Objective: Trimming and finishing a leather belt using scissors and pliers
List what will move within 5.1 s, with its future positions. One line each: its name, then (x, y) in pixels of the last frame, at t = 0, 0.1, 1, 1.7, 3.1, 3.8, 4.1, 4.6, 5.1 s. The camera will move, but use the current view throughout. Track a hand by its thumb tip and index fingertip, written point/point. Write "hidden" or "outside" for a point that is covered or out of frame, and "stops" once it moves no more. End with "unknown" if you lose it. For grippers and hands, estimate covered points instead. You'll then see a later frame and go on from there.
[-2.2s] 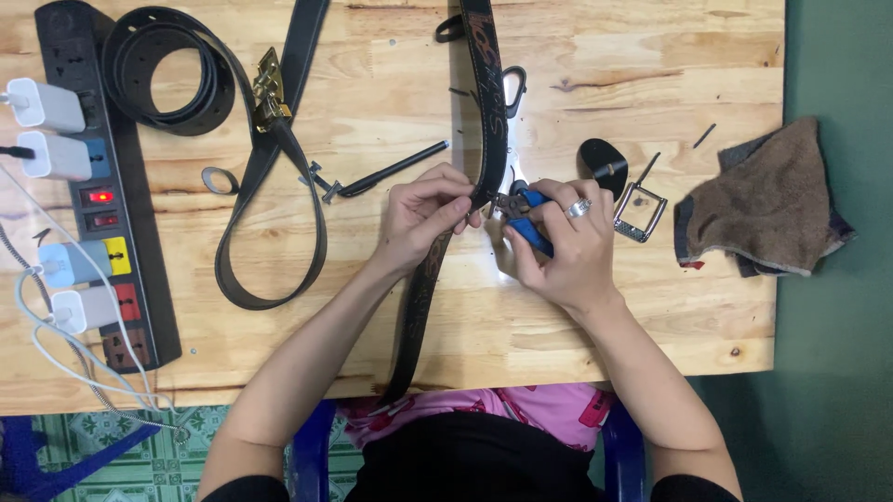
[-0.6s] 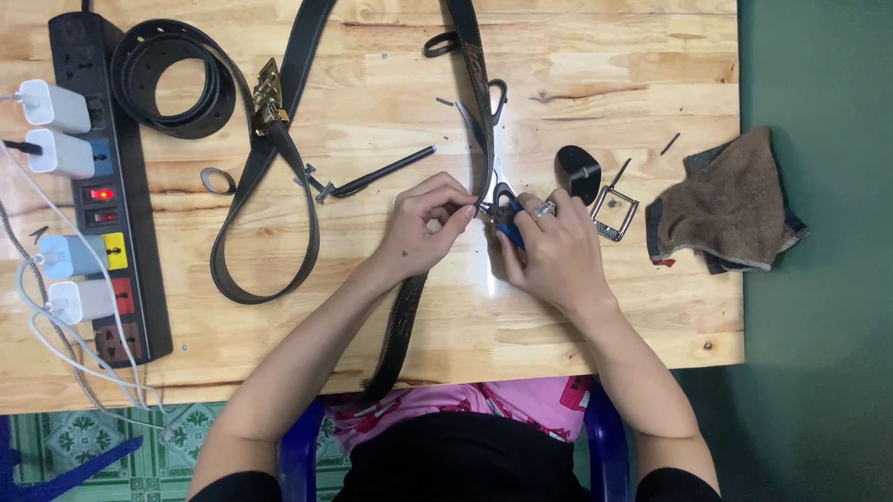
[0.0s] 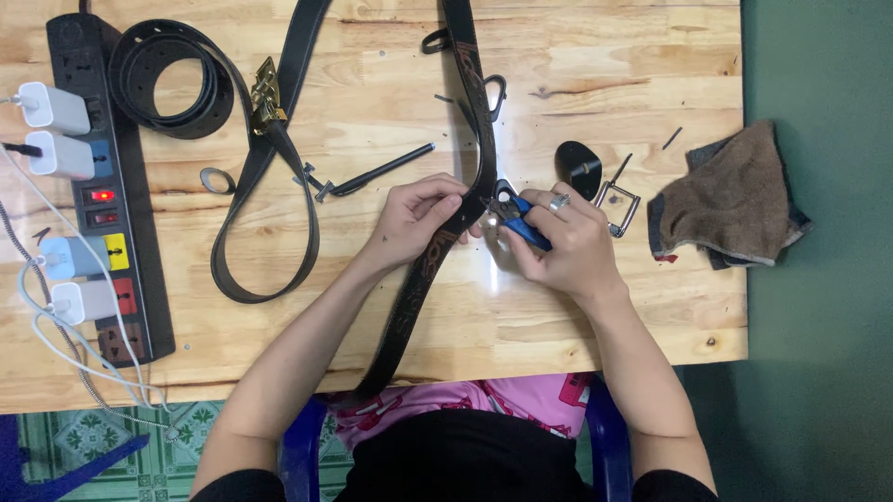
right hand: (498, 222)/(527, 232) (498, 221)/(528, 236) (493, 221)/(523, 234) (498, 225)/(525, 235) (498, 220)/(512, 256) (489, 222)/(515, 235) (489, 224)/(514, 237) (501, 220)/(525, 232) (493, 220)/(517, 231)

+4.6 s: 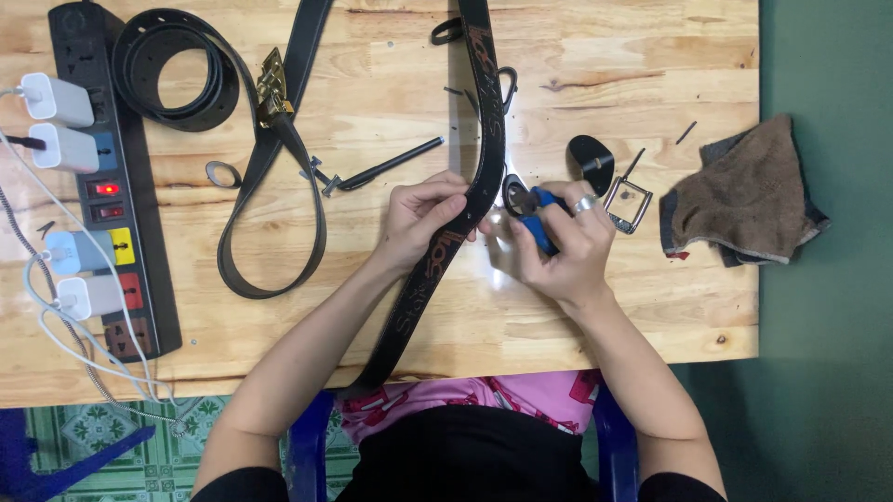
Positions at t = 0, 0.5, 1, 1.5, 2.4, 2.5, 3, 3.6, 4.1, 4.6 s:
black leather belt with red lettering: (480, 199) (482, 201) (480, 199) (479, 199) (481, 200) (481, 199) (481, 200) (478, 195) (479, 196) (450, 190)
left hand: (463, 199)/(479, 192) (465, 201)/(480, 194) (465, 198)/(483, 199) (463, 195)/(481, 198) (467, 198)/(485, 201) (467, 198)/(485, 201) (466, 197)/(484, 200) (459, 194)/(479, 194) (461, 194)/(478, 180) (451, 188)/(458, 166)

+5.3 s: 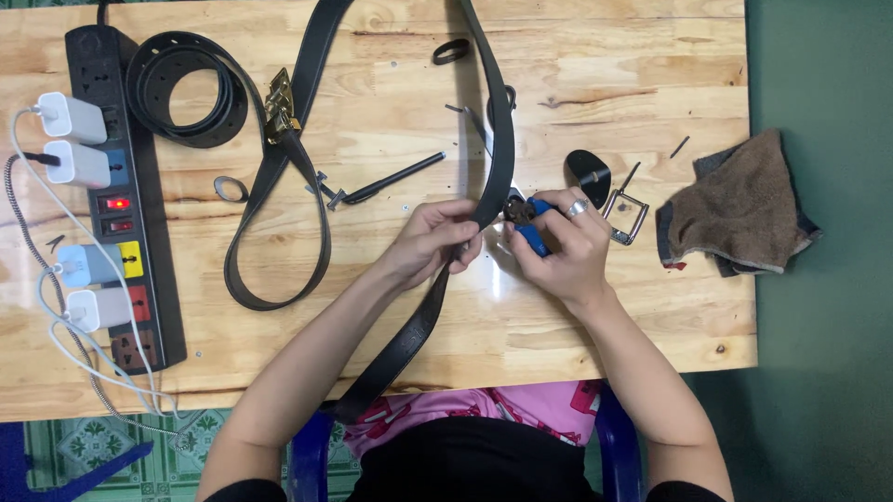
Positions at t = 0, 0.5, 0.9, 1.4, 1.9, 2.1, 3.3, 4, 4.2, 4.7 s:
black leather belt with red lettering: (486, 212) (478, 208) (466, 207) (453, 198) (438, 186) (436, 183) (460, 174) (466, 174) stops
blue-handled cutting pliers: (527, 219) (525, 213) (605, 180) (629, 147) stops
black-and-white-handled scissors: (504, 159) (504, 159) (504, 159) (504, 159) (495, 164) (488, 160) (515, 189) (524, 190) stops
left hand: (473, 230)/(486, 212) (462, 204)/(480, 212) (458, 196)/(469, 203) (457, 200)/(455, 202) (440, 186)/(443, 188) (436, 183)/(438, 188) (455, 167)/(462, 175) (465, 171)/(471, 176) (472, 174)/(476, 175) (472, 175)/(478, 171)
right hand: (510, 218)/(534, 237) (510, 217)/(535, 228) (576, 186)/(598, 192) (615, 160)/(636, 156) (491, 176)/(514, 166) (491, 181)/(504, 171) (529, 187)/(524, 195) (537, 189)/(534, 197) (536, 198)/(538, 196) (540, 192)/(534, 202)

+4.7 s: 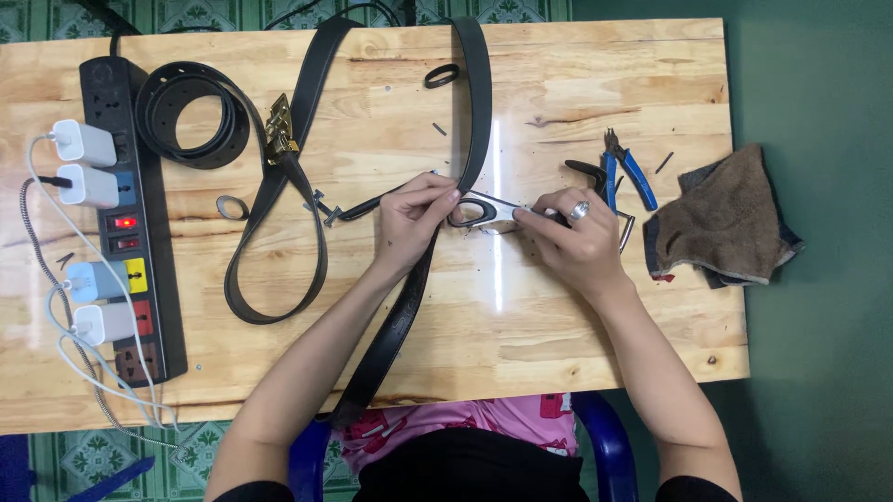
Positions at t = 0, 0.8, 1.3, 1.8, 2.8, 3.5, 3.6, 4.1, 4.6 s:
black-and-white-handled scissors: (511, 211) (520, 223) (522, 214) (534, 210) (530, 220) (531, 215) (532, 217) (514, 239) (510, 247)
left hand: (460, 193)/(466, 189) (450, 187)/(461, 205) (438, 187)/(463, 187) (465, 199)/(475, 197) stops
right hand: (524, 209)/(519, 219) (524, 238)/(522, 199) (536, 213)/(531, 220) (545, 206)/(539, 210) (536, 215)/(528, 215) (523, 218)/(527, 206) (523, 220)/(530, 201) (515, 257)/(502, 255) (507, 260)/(500, 258)

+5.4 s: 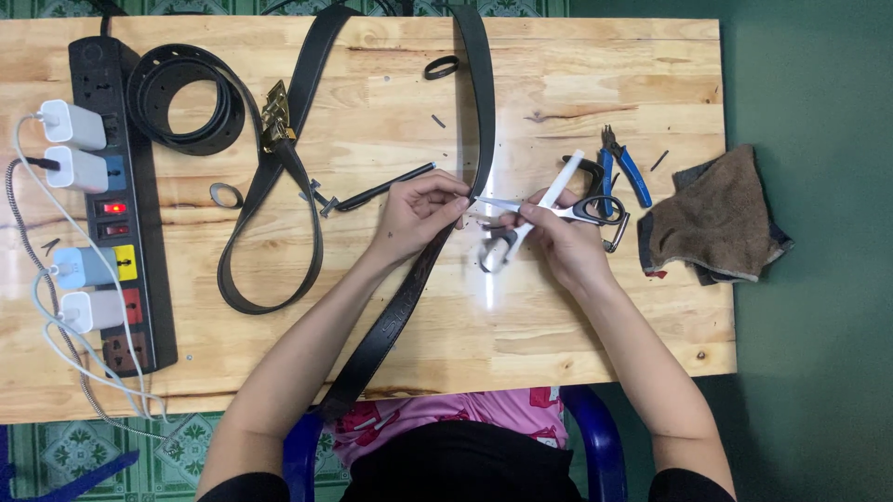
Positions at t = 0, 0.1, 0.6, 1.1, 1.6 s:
black-and-white-handled scissors: (534, 213) (537, 214) (535, 220) (522, 244) (535, 223)
right hand: (513, 207)/(522, 201) (513, 211)/(519, 203) (509, 220)/(514, 221) (509, 235)/(510, 240) (513, 218)/(523, 187)

